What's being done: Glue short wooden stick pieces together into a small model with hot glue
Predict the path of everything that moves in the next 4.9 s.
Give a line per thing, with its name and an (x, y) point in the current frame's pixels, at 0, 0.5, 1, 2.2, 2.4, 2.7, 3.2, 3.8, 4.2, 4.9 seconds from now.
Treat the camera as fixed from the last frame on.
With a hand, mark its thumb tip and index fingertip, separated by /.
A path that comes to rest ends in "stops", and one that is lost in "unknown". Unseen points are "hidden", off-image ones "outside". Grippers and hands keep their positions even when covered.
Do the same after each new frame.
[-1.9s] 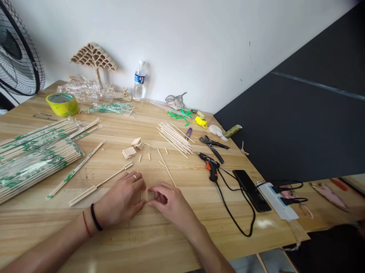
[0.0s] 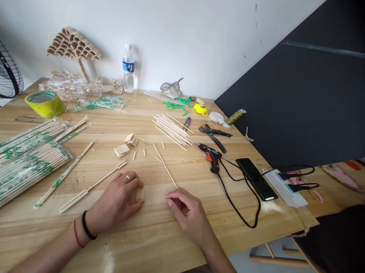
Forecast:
small panel of short wooden sticks: (140, 194) (140, 194) (138, 190) (158, 168) stops
black and orange hot glue gun: (212, 155) (212, 155) (212, 155) (194, 144) (196, 155) (196, 169) (193, 169) (188, 171) (186, 169) (188, 167)
left hand: (140, 198)/(143, 192) (139, 197)/(141, 192) (139, 193)/(141, 187) (164, 175)/(157, 163) (162, 175)/(157, 164) (161, 174)/(158, 163) stops
right hand: (170, 199)/(165, 202) (170, 198)/(166, 201) (225, 167)/(221, 167) (192, 158)/(186, 155) (196, 166)/(188, 165) (195, 176)/(197, 192) (192, 176)/(198, 191) (189, 177)/(183, 183) (185, 175)/(186, 186) (185, 174)/(180, 178)

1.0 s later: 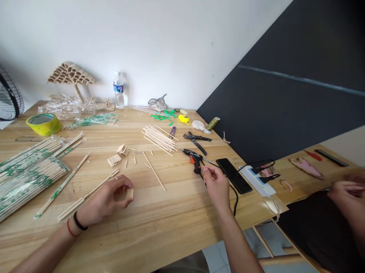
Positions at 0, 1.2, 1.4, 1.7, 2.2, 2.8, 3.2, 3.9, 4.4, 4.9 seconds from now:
small panel of short wooden sticks: (130, 193) (146, 172) stops
black and orange hot glue gun: (196, 159) (175, 150) (177, 159) (178, 170) (175, 171) (172, 173) (170, 172) stops
left hand: (131, 196)/(133, 191) (151, 178)/(146, 168) (150, 178)/(146, 170) (149, 178)/(147, 168) stops
right hand: (203, 167)/(201, 168) (173, 162)/(170, 160) (177, 168)/(172, 168) (178, 177)/(180, 190) (175, 177)/(181, 190) (173, 179)/(170, 185) (169, 177)/(172, 186) (170, 176)/(167, 180) (170, 176)/(166, 180) (169, 175)/(165, 178)

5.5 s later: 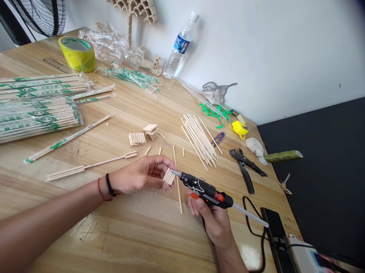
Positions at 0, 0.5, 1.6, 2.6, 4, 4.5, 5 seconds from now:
right hand: (198, 198)/(186, 195) (196, 204)/(188, 203) (199, 201)/(191, 201) (198, 201)/(189, 198) (197, 200)/(189, 197) (197, 200)/(189, 198) (196, 201)/(191, 202)

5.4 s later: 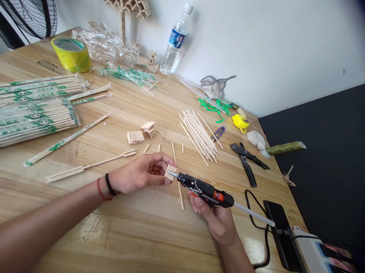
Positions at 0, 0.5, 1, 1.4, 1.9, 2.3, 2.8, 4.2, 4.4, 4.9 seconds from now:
black and orange hot glue gun: (204, 191) (203, 191) (202, 191) (201, 191) (201, 192) (209, 193) (207, 190) (207, 183) stops
left hand: (172, 183)/(177, 170) (172, 183)/(178, 171) (172, 184)/(178, 171) (173, 184)/(177, 172) (173, 186)/(177, 173) (171, 184)/(176, 170) (172, 183)/(175, 170) (172, 179)/(175, 163) stops

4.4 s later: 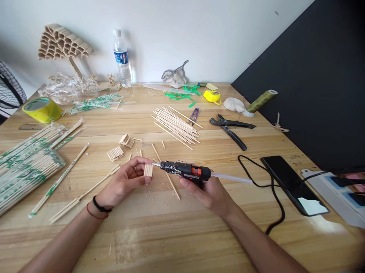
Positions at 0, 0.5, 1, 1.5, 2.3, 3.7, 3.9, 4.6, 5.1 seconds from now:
black and orange hot glue gun: (185, 171) (184, 171) (185, 171) (182, 173) (189, 174) (181, 175) (180, 176) (182, 179) (188, 180)
left hand: (151, 179)/(152, 164) (152, 179)/(153, 164) (152, 180)/(153, 165) (153, 180)/(154, 165) (153, 182)/(153, 168) (154, 183)/(155, 168) (154, 183)/(156, 168) (154, 183)/(155, 168) (153, 188)/(146, 171)
right hand: (179, 178)/(178, 182) (178, 178)/(179, 183) (178, 179)/(177, 181) (177, 181)/(178, 186) (181, 182)/(184, 187) (175, 182)/(180, 189) (175, 184)/(181, 190) (176, 186)/(183, 192) (181, 188)/(184, 193)

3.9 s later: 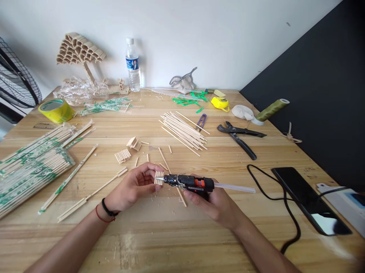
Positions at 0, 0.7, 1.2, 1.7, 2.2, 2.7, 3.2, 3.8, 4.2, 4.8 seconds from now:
small panel of short wooden sticks: (159, 177) (159, 178) (154, 180) (157, 183) stops
black and orange hot glue gun: (189, 183) (190, 186) (198, 187) (190, 186) (191, 189) (190, 188) (193, 189) (191, 190) stops
left hand: (162, 187)/(164, 173) (162, 188)/(163, 172) (161, 193)/(154, 175) (162, 197)/(158, 178) (162, 199)/(159, 181) (160, 197)/(160, 181) (160, 195)/(158, 179) stops
right hand: (183, 190)/(189, 196) (185, 192)/(191, 199) (191, 195)/(193, 201) (184, 193)/(194, 201) (185, 195)/(193, 202) (185, 195)/(192, 202) (186, 196)/(193, 203) (183, 195)/(188, 202) (183, 194)/(189, 202) (183, 196)/(190, 204)

